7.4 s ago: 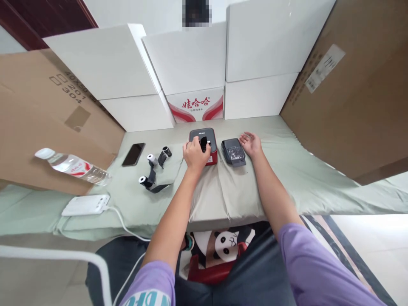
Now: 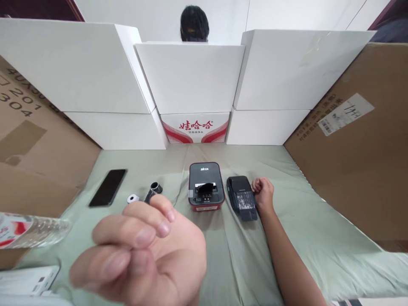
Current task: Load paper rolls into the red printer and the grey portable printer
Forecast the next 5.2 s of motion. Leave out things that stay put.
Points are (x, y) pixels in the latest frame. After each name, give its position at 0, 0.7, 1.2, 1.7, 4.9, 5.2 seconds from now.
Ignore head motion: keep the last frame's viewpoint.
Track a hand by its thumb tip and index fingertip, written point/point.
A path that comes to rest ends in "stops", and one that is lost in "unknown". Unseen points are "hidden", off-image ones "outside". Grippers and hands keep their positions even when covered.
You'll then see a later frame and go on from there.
left hand: (158, 249)/(141, 266) (144, 189)/(133, 194) (170, 179)/(170, 179) (192, 196)/(188, 187) (179, 194)/(184, 194) (180, 194)/(185, 194)
right hand: (257, 178)/(260, 187) (255, 179)/(258, 186) (255, 176)/(258, 184) (253, 177)/(256, 183) (185, 175)/(192, 177) (208, 184)/(202, 182)

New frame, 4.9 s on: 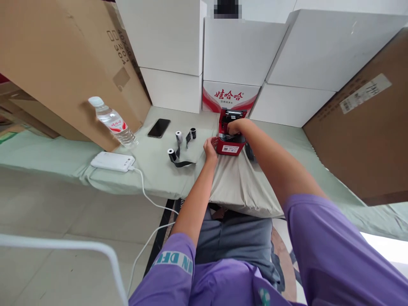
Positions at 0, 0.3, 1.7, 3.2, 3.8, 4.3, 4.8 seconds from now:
black paper roll: (193, 133) (193, 133) (194, 119) (228, 132) (228, 133) (227, 132) hidden
black paper roll: (229, 132) (231, 131) (197, 140) stops
right hand: (220, 121)/(225, 124) (234, 133)/(231, 130) (195, 115)/(194, 115) (234, 133)/(230, 131) (233, 133)/(224, 130) (231, 126)/(228, 125) (231, 127)/(236, 108)

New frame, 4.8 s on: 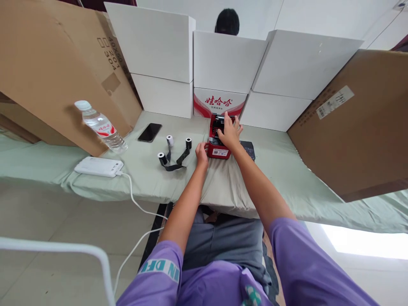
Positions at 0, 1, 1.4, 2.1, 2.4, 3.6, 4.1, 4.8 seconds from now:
left hand: (204, 144)/(208, 144) (215, 139)/(217, 135) (218, 133)/(219, 136) (220, 140)/(220, 141) (219, 138)/(217, 133) (217, 139)/(214, 131) (209, 134)/(209, 133) (211, 131)/(208, 132)
right hand: (220, 131)/(225, 113) (229, 136)/(220, 129) (231, 135)/(222, 129) (226, 142)/(227, 130) (227, 143)/(227, 130) (226, 142)/(231, 133) (232, 139)/(231, 137) (233, 134)/(229, 134)

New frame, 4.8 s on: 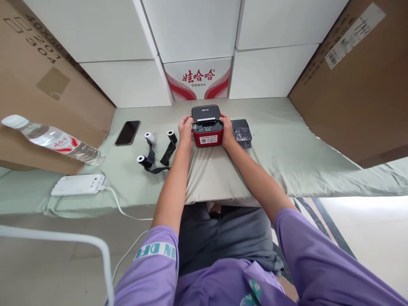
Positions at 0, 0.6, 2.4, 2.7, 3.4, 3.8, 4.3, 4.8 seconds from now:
left hand: (195, 117)/(191, 118) (189, 121)/(190, 119) (182, 120)/(187, 121) (182, 119)/(187, 121) (183, 119)/(186, 123) (183, 120)/(187, 123) stops
right hand: (221, 115)/(217, 115) (216, 122)/(213, 113) unknown

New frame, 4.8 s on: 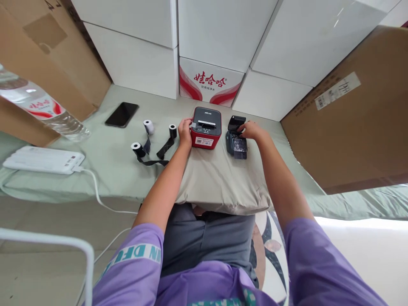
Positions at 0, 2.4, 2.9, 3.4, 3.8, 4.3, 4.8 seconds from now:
black paper roll: (173, 131) (176, 107) (268, 119) (254, 125) (239, 134) stops
black paper roll: (237, 133) (161, 126) stops
right hand: (240, 138)/(237, 134) (173, 111)/(176, 105) (270, 118)/(267, 120) (258, 126)/(252, 128) (240, 137)/(240, 130) (245, 133)/(244, 129) (248, 128)/(245, 124)

